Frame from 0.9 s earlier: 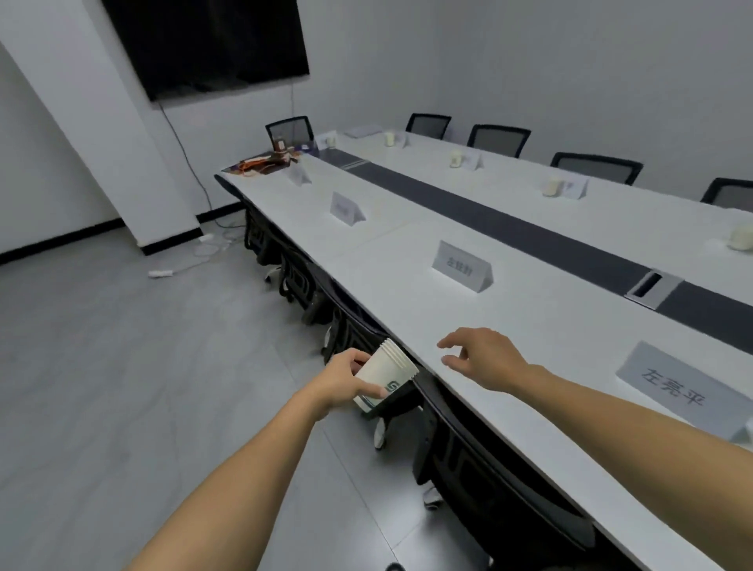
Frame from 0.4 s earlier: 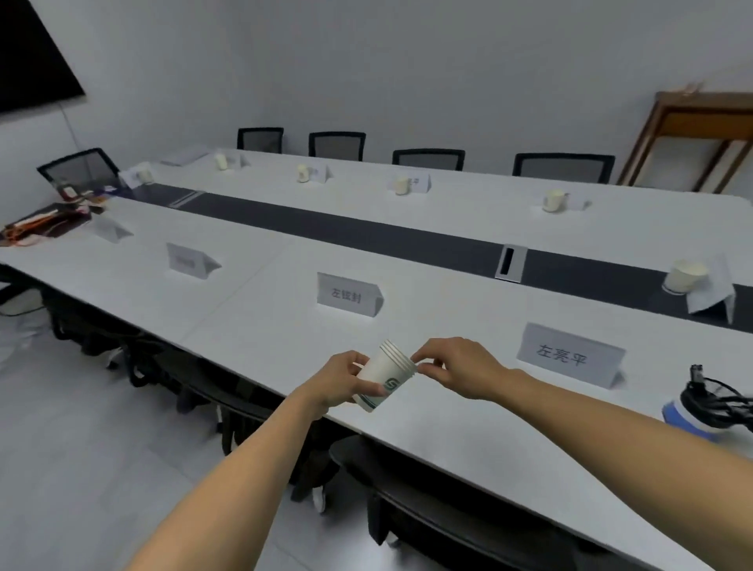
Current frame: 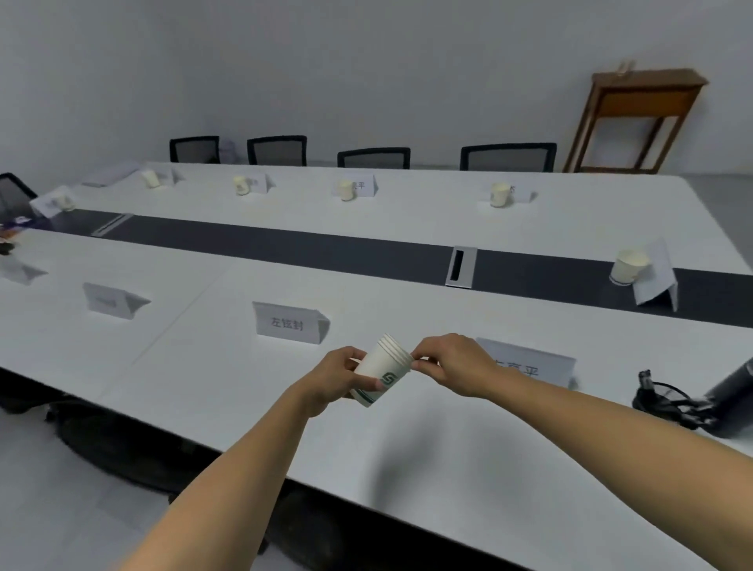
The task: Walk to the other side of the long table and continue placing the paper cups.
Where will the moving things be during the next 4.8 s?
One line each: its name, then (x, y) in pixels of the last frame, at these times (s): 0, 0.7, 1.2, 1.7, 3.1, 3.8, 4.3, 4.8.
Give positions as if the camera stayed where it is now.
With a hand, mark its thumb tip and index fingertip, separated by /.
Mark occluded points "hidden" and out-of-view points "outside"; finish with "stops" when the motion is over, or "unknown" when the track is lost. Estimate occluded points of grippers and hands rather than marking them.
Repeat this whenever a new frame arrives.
stack of white paper cups with green logo: (381, 371) (433, 349) (411, 359) (302, 397) (72, 321) (140, 291) (178, 308) (169, 312)
white paper cup with green logo: hidden (517, 318) (519, 335) (528, 332) (528, 332) (528, 332) hidden hidden
white paper cup with green logo: hidden hidden hidden hidden hidden (112, 249) (257, 276) (262, 279)
left hand: (382, 386)/(371, 364) (441, 360)/(421, 347) (418, 369)/(401, 359) (301, 415)/(297, 389) (61, 328)/(76, 318) (129, 295)/(144, 286) (168, 312)/(181, 307) (160, 317)/(170, 309)
right hand: (412, 361)/(411, 362) (538, 314)/(535, 324) (531, 333)/(526, 334) (419, 350)/(419, 347) (91, 311)/(99, 313) (163, 264)/(169, 269) (286, 289)/(285, 293) (286, 294)/(291, 294)

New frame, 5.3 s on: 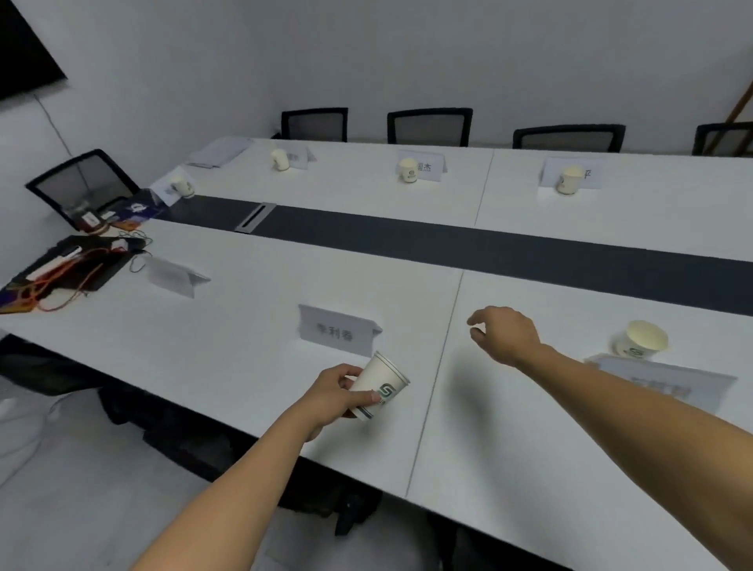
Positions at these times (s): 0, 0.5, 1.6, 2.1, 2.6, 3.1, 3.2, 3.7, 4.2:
stack of white paper cups with green logo: (376, 385) (166, 413) (218, 299) (240, 313) (227, 313) (125, 303) (92, 308) outside (23, 265)
white paper cup with green logo: hidden hidden (215, 269) (321, 283) (315, 284) (277, 282) (277, 282) hidden hidden
left hand: (378, 398)/(368, 378) (154, 416)/(166, 411) (210, 292)/(220, 299) (234, 305)/(242, 312) (222, 306)/(226, 310) (109, 295)/(125, 307) (73, 300)/(92, 312) outside (2, 277)/(13, 285)
right hand: (476, 326)/(471, 320) (209, 394)/(206, 385) (247, 284)/(261, 291) (341, 294)/(343, 299) (326, 295)/(337, 294) (172, 282)/(182, 288) (126, 291)/(135, 296) outside (36, 263)/(37, 265)

